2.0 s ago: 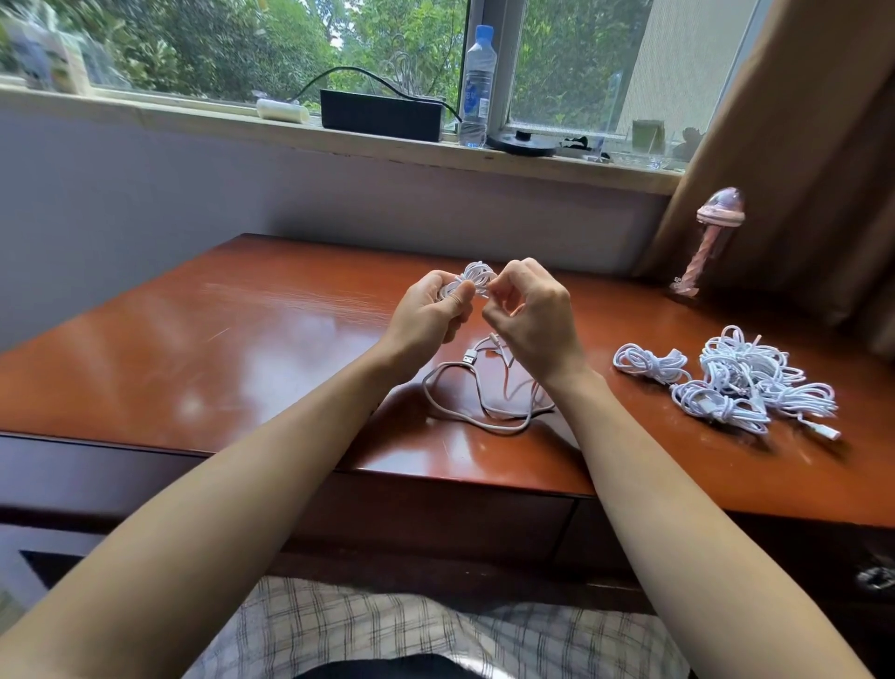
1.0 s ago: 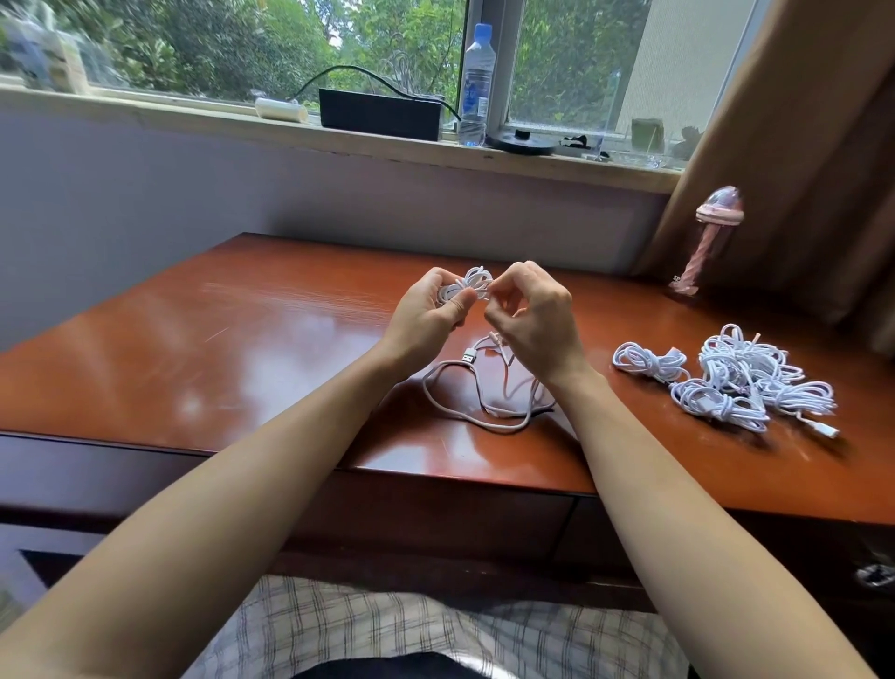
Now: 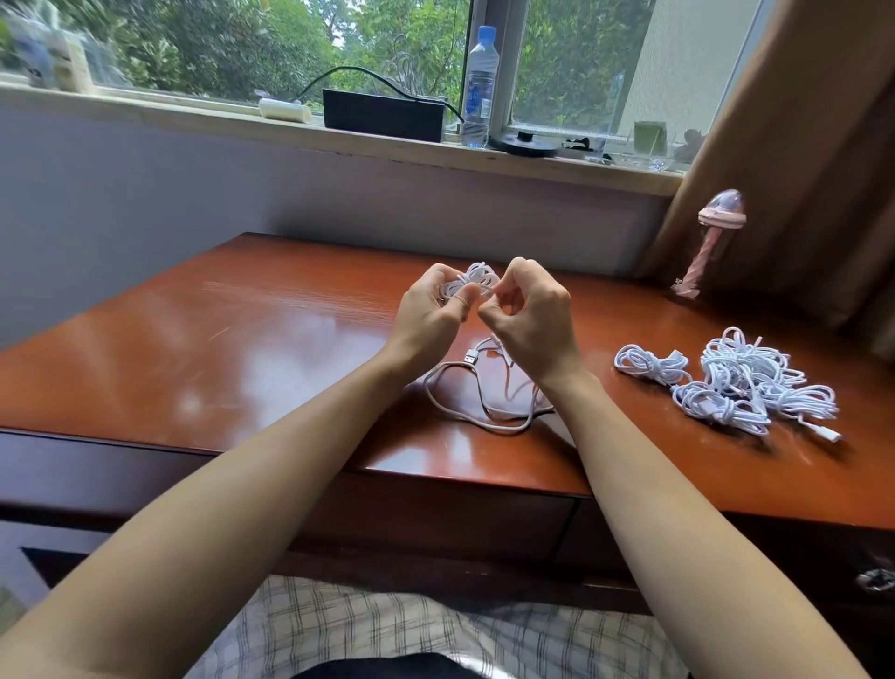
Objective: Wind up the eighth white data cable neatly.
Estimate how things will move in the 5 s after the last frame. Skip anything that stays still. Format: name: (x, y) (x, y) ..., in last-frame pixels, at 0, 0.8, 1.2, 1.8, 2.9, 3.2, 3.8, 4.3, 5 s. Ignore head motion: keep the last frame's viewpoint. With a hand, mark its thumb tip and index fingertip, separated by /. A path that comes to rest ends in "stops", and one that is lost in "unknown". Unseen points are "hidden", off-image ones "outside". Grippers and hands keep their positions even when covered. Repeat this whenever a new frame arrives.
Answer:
white data cable bundle: (471, 280) (470, 283) (467, 285) (467, 287) (470, 286) (472, 291) (474, 301) stops
left hand: (473, 286)/(467, 295) (476, 292)/(462, 295) (477, 295)/(463, 300) (481, 294)/(467, 300) (473, 296)/(467, 299) (470, 297)/(468, 306) (481, 307)/(471, 313) (487, 301)/(477, 306) (455, 292)/(454, 297)
right hand: (493, 300)/(508, 303) (489, 295)/(492, 296) (490, 284)/(492, 283) (485, 290)/(500, 289) (483, 291)/(513, 279) (485, 295)/(490, 277) (477, 311)/(478, 296) stops

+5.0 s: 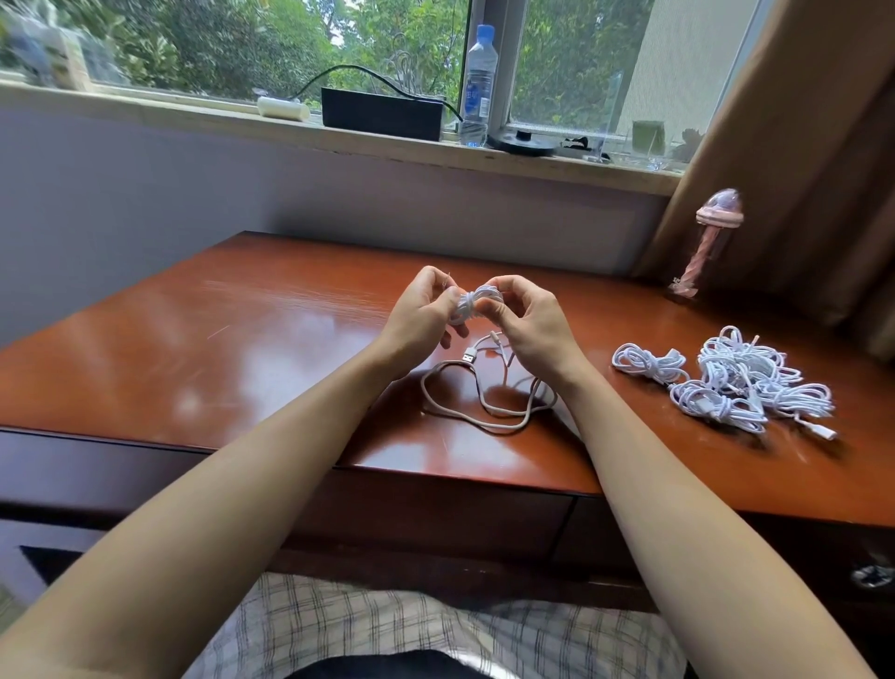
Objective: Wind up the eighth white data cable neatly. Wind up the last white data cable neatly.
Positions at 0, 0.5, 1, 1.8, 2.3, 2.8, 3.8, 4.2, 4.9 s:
white data cable bundle: (474, 301) (471, 301) (476, 300) (582, 296) (729, 322) (715, 333) (667, 348) stops
left hand: (453, 291)/(453, 296) (443, 284)/(449, 290) (449, 284)/(455, 285) (568, 315)/(574, 277) (727, 331)/(707, 311) (694, 337)/(684, 319) (632, 345)/(643, 324) (545, 334)/(551, 314) (464, 336)/(471, 334)
right hand: (475, 304)/(483, 296) (475, 304)/(479, 296) (481, 305)/(485, 294) (589, 303)/(595, 293) (730, 329)/(737, 316) (715, 342)/(722, 333) (678, 341)/(664, 334) (593, 340)/(580, 328) (507, 367)/(508, 351)

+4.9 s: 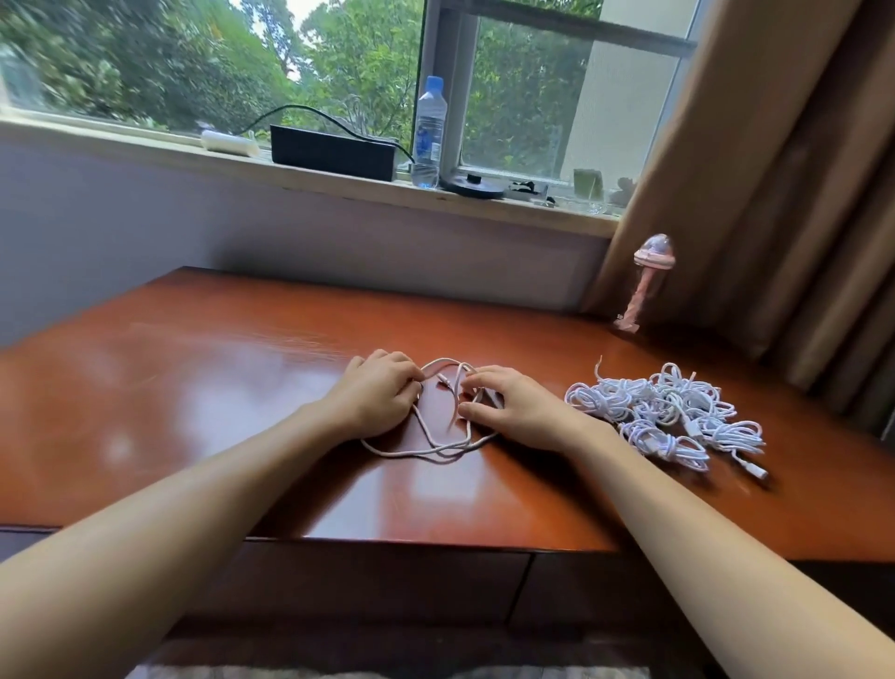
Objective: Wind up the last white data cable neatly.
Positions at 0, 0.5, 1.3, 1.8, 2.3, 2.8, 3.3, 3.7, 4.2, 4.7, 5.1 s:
off-white USB data cable: (441, 416) (418, 389) (453, 400) (463, 399) (459, 403) (449, 415) (438, 419) (430, 422) (429, 417) (446, 382) (449, 369)
left hand: (418, 380)/(425, 377) (367, 364)/(371, 361) (395, 279)/(417, 283) (424, 312)/(428, 332) (431, 307)/(440, 309) (434, 317)/(445, 340) (404, 286)/(427, 277) (389, 294)/(380, 277) (421, 335)/(436, 331) (413, 338)/(417, 363) (421, 334)/(412, 371)
right hand: (463, 412)/(463, 394) (445, 375)/(442, 364) (424, 318)/(418, 321) (442, 301)/(429, 298) (450, 297)/(442, 291) (439, 321)/(432, 320) (434, 360)/(425, 362) (415, 373)/(414, 374) (430, 377)/(422, 374) (454, 348)/(453, 351) (472, 327)/(464, 329)

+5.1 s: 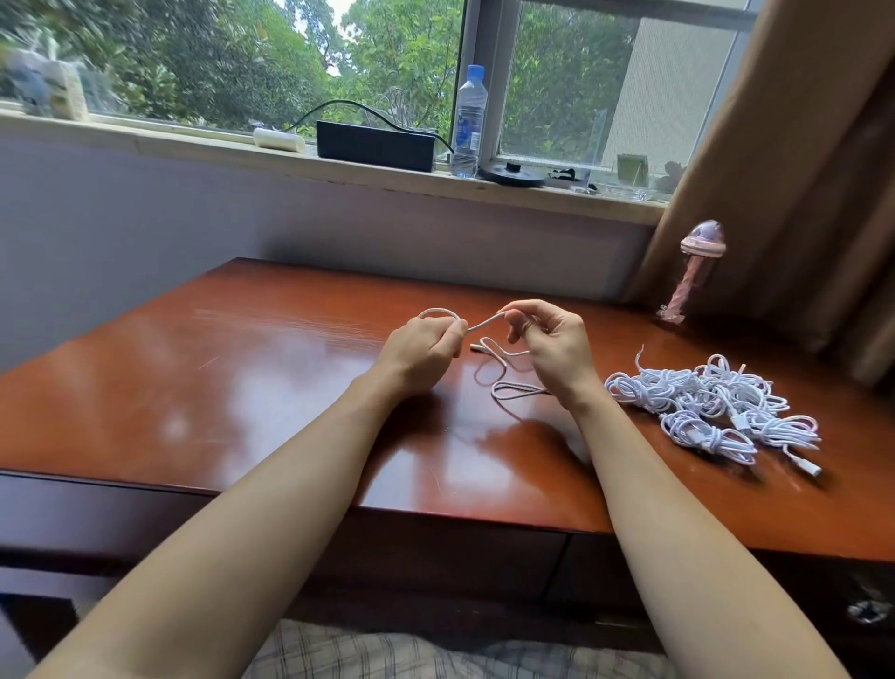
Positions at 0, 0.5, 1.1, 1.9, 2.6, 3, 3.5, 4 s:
off-white USB data cable: (489, 353) (498, 361) (459, 347) (452, 323) (481, 334) (474, 332) (474, 314) (452, 308)
left hand: (460, 320)/(451, 356) (493, 333)/(503, 350) (449, 303)/(456, 286) (447, 329)/(448, 292) (470, 359)/(491, 359) (474, 310)/(497, 340) (472, 298)/(499, 296) (453, 285)/(468, 292)
right hand: (510, 315)/(503, 316) (509, 315)/(503, 319) (478, 355)/(468, 350) (482, 336)/(472, 338) (495, 319)/(505, 316) (512, 313)/(495, 305) (493, 320)/(489, 335) (477, 351)/(460, 348)

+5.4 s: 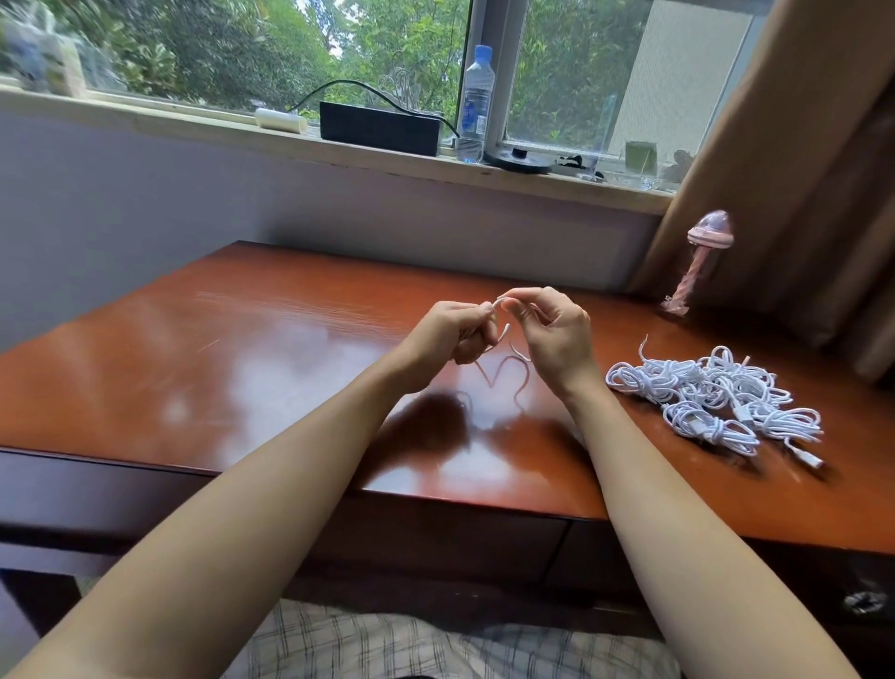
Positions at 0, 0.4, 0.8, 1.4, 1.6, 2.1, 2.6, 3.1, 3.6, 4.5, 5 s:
off-white USB data cable: (492, 330) (466, 308) (451, 294) (458, 300) (454, 303) (482, 323) (473, 316) (472, 328) (481, 323) (484, 309) (480, 314)
left hand: (489, 308)/(492, 340) (461, 271)/(490, 285) (441, 262)/(466, 252) (459, 318)/(476, 290) (455, 332)/(476, 316) (481, 329)/(485, 348) (475, 311)/(481, 317) (475, 307)/(477, 318) (471, 306)/(482, 318) (492, 309)/(494, 288) (478, 317)/(491, 320)
right hand: (504, 296)/(500, 294) (503, 305)/(487, 299) (494, 323)/(477, 324) (477, 357)/(464, 350) (477, 348)/(478, 342) (495, 325)/(495, 308) (502, 308)/(498, 315) (495, 318)/(487, 316) (492, 319)/(487, 313) (500, 300)/(496, 297) (495, 307)/(491, 311)

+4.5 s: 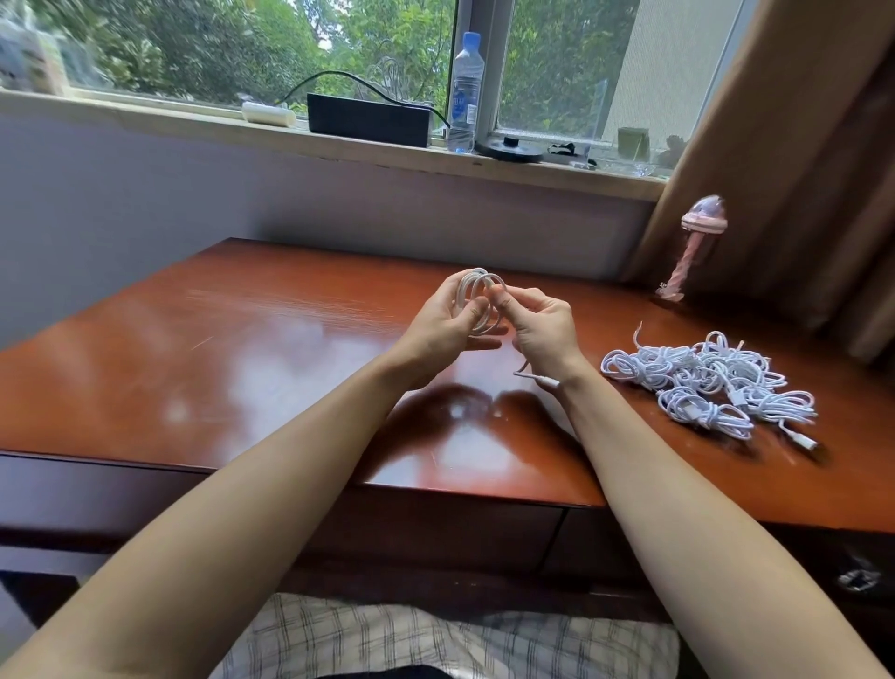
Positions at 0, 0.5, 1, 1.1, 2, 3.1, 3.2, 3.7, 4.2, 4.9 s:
off-white USB data cable: (477, 300) (473, 305) (480, 323) (486, 324) (475, 302) (457, 316) (456, 313) (459, 318) (474, 333) (491, 327)
left hand: (485, 299)/(486, 279) (471, 308)/(484, 311) (457, 337)/(465, 345) (468, 334)/(474, 343) (458, 308)/(456, 295) (426, 330)/(439, 312) (430, 328)/(442, 310) (456, 324)/(454, 324) (466, 337)/(466, 343) (489, 342)/(480, 349)
right hand: (492, 290)/(489, 288) (488, 298)/(484, 302) (497, 297)/(496, 308) (502, 295)/(497, 301) (476, 313)/(483, 320) (476, 348)/(471, 353) (470, 342)/(471, 347) (469, 334)/(469, 337) (484, 327)/(485, 323) (504, 313)/(495, 312)

